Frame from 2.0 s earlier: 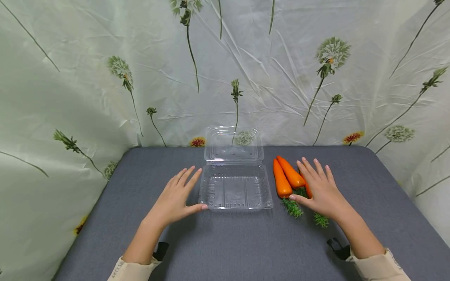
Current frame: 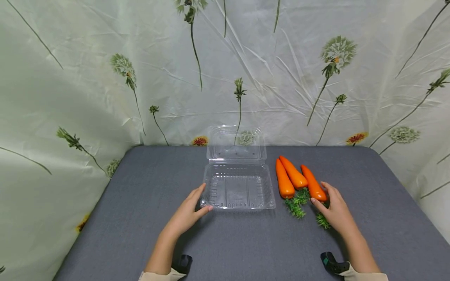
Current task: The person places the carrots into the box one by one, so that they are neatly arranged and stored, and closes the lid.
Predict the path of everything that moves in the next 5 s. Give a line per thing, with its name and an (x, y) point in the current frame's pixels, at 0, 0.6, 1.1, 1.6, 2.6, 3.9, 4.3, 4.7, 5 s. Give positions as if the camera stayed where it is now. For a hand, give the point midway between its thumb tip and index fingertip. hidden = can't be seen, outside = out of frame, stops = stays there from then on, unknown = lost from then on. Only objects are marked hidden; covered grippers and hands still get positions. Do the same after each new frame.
orange carrot with green leaves: (314, 186) (316, 185) (320, 180) (315, 174) (280, 166) (237, 171) stops
right hand: (316, 192) (319, 192) (326, 187) (324, 182) (293, 170) (247, 170) stops

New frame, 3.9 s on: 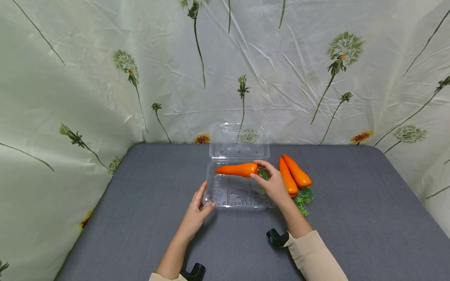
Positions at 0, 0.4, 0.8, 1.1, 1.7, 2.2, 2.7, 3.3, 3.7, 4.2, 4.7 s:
right hand: (250, 168) (247, 170) (248, 170) (248, 170) (249, 173) (250, 173) (249, 173) (250, 169) (256, 163) (273, 163) (291, 170)

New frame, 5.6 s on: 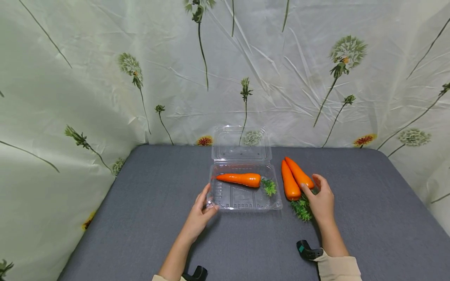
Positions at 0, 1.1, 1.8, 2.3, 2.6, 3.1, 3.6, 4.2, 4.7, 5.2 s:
orange carrot with green leaves: (300, 176) (307, 172) (299, 167) (287, 166) (275, 167) (260, 171) (247, 177) (242, 182) (242, 184) (243, 187)
right hand: (307, 180) (314, 177) (311, 172) (299, 170) (289, 170) (273, 172) (260, 174) (251, 178) (251, 181) (252, 185)

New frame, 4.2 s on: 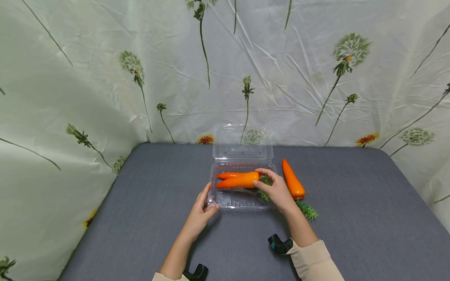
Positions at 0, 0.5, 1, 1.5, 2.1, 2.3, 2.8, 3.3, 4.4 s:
orange carrot with green leaves: (243, 181) (243, 183) (244, 186) (244, 191) stops
right hand: (252, 177) (252, 180) (254, 184) (252, 183) (267, 171) (275, 171) (289, 175) (296, 183) (299, 185)

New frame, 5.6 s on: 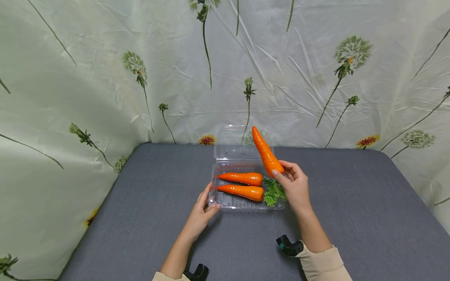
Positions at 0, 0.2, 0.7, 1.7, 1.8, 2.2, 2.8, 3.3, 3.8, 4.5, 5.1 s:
orange carrot with green leaves: (268, 155) (260, 155) (249, 156) (250, 180) (250, 183) (248, 192) (247, 199) stops
left hand: (214, 194) (214, 195) (214, 194) (215, 194) (215, 194) (214, 194) (214, 195) (214, 194) (214, 194) (206, 175) (205, 149)
right hand: (275, 167) (267, 167) (255, 170) (260, 190) (260, 192) (258, 197) (256, 199) (253, 199) (256, 193) (272, 167) (273, 151)

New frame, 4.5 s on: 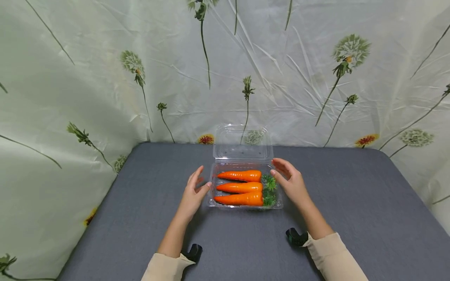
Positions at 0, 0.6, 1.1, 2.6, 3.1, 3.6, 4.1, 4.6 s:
clear plastic hinged box lid: (243, 142) (243, 142) (243, 143) (243, 143) (243, 156) (244, 170) (244, 181) (244, 183)
left hand: (205, 174) (204, 149) (212, 151) (208, 146) (208, 151) (211, 162) (212, 170) (211, 173)
right hand: (270, 166) (272, 151) (270, 151) (277, 145) (276, 154) (275, 167) (276, 176) (276, 182)

